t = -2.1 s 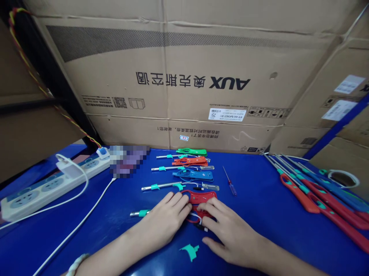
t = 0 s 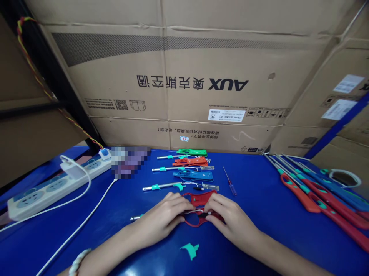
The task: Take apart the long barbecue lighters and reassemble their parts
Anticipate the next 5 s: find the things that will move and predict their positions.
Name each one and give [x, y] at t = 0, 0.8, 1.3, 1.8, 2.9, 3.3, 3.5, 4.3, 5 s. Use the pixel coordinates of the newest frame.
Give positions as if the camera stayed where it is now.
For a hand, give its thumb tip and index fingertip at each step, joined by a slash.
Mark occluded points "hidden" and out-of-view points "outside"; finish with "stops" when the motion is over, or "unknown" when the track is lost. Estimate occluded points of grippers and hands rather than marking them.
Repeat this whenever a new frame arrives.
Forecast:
green plastic trigger: [190, 250] [190, 250] [190, 250] [190, 250] [193, 211] [195, 213] stops
left hand: [187, 218]/[197, 215] [185, 216]/[196, 215] [183, 216]/[195, 216] [183, 215]/[195, 215] [191, 213]/[194, 214] [192, 214]/[197, 215] [193, 213]/[200, 214] [196, 205]/[202, 212] [195, 205]/[201, 210]

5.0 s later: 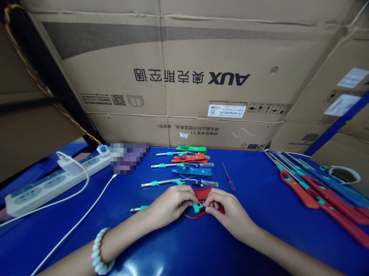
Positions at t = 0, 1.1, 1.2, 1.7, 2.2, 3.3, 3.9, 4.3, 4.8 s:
left hand: [194, 201]/[200, 207] [192, 202]/[195, 211] [192, 202]/[195, 211] [192, 203]/[194, 210] [191, 202]/[195, 211] [195, 211]/[197, 210] stops

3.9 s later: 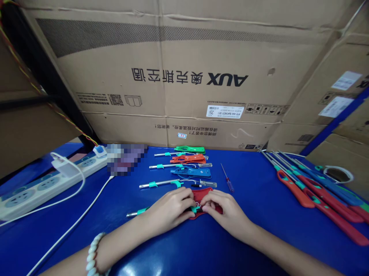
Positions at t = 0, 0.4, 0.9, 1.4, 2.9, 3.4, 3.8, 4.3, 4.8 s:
red lighter casing half: [199, 195] [199, 195] [199, 195] [199, 195] [199, 195] [199, 195] [199, 195] [198, 195] [199, 186]
green nozzle collar: [141, 212] [141, 212] [142, 212] [142, 211] [141, 212] [143, 207] [143, 204] hidden hidden
left hand: [194, 213]/[196, 211] [194, 213]/[195, 210] [194, 212]/[196, 210] [194, 212]/[195, 211] [193, 217]/[192, 214] [192, 219]/[193, 212] [192, 219]/[197, 209] [181, 192]/[186, 189] [185, 187]/[191, 188]
right hand: [203, 205]/[204, 211] [211, 209]/[207, 207] [206, 209]/[204, 213] [206, 208]/[205, 213] [209, 217]/[203, 216] [208, 218]/[207, 222] [218, 185]/[212, 187] [211, 194]/[208, 192] [217, 186]/[219, 188]

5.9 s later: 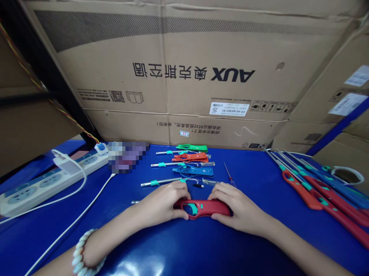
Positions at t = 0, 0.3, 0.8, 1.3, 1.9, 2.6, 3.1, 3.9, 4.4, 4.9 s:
red long barbecue lighter body with metal tube: [195, 211] [195, 211] [195, 211] [194, 213] [194, 209] [196, 187] [196, 185] [195, 199] [195, 203] [195, 193]
red lighter casing half: [204, 207] [203, 208] [203, 208] [202, 210] [202, 205] [206, 190] [207, 188] [204, 199] [204, 202] [203, 193]
green nozzle collar: hidden hidden hidden [144, 200] [142, 198] [156, 181] [164, 171] [186, 196] [186, 201] hidden
left hand: [190, 220]/[191, 204] [189, 220]/[190, 206] [188, 219]/[189, 206] [189, 223]/[188, 208] [190, 211]/[187, 210] [172, 179]/[177, 163] [162, 171]/[161, 172] [187, 196]/[179, 201] [187, 202]/[177, 209] [192, 195]/[190, 190]
right hand: [213, 214]/[211, 206] [213, 216]/[210, 206] [211, 218]/[212, 209] [210, 215]/[210, 208] [211, 214]/[215, 214] [214, 198]/[217, 194] [215, 195]/[217, 189] [212, 203]/[211, 197] [212, 204]/[210, 198] [209, 201]/[213, 199]

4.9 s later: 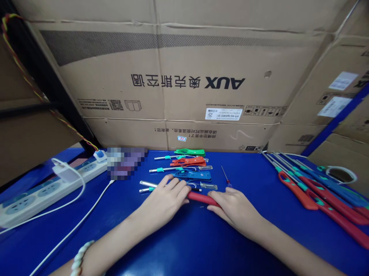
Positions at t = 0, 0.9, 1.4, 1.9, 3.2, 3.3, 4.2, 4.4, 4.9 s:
red long barbecue lighter body with metal tube: [193, 197] [181, 190] [183, 189] [182, 207] [191, 212] [191, 211] [183, 207] [183, 208] [184, 212]
red lighter casing half: [201, 197] [191, 185] [195, 187] [194, 207] [199, 210] [199, 209] [195, 205] [195, 207] [194, 212]
green plastic trigger: hidden [180, 190] [180, 197] [181, 204] hidden hidden hidden hidden hidden
small screwdriver with translucent handle: [227, 180] [227, 180] [227, 180] [227, 180] [227, 180] [227, 180] [227, 180] [227, 180] [249, 165]
left hand: [190, 199]/[188, 195] [172, 187]/[174, 190] [180, 190]/[179, 193] [179, 214]/[179, 205] [190, 216]/[197, 214] [189, 215]/[197, 212] [181, 209]/[191, 207] [181, 210]/[197, 206] [180, 216]/[207, 206]
right hand: [206, 205]/[211, 203] [205, 206]/[204, 211] [218, 196]/[215, 203] [212, 200]/[213, 209] [215, 207]/[211, 210] [214, 204]/[211, 210] [216, 195]/[207, 189] [229, 182]/[228, 169] [244, 165]/[244, 167]

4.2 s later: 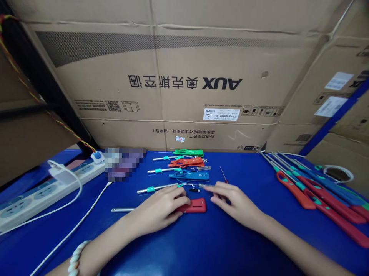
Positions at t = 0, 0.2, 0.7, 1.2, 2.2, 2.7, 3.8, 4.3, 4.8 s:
red long barbecue lighter body with metal tube: [180, 208] [180, 209] [181, 213] [183, 215] stops
red lighter casing half: [193, 205] [192, 208] [192, 213] [193, 215] stops
small screwdriver with translucent handle: [225, 179] [225, 179] [245, 165] [221, 190] [217, 203] [200, 199] [201, 194] stops
left hand: [179, 211]/[189, 208] [179, 211]/[195, 207] [177, 217]/[204, 207] [179, 220]/[206, 207] stops
right hand: [214, 196]/[205, 189] [227, 183]/[226, 170] [241, 166]/[241, 168] [228, 186]/[225, 190] [221, 203]/[217, 204] [203, 194]/[194, 190] [208, 193]/[193, 176] [208, 194]/[194, 181] [208, 193]/[195, 186]

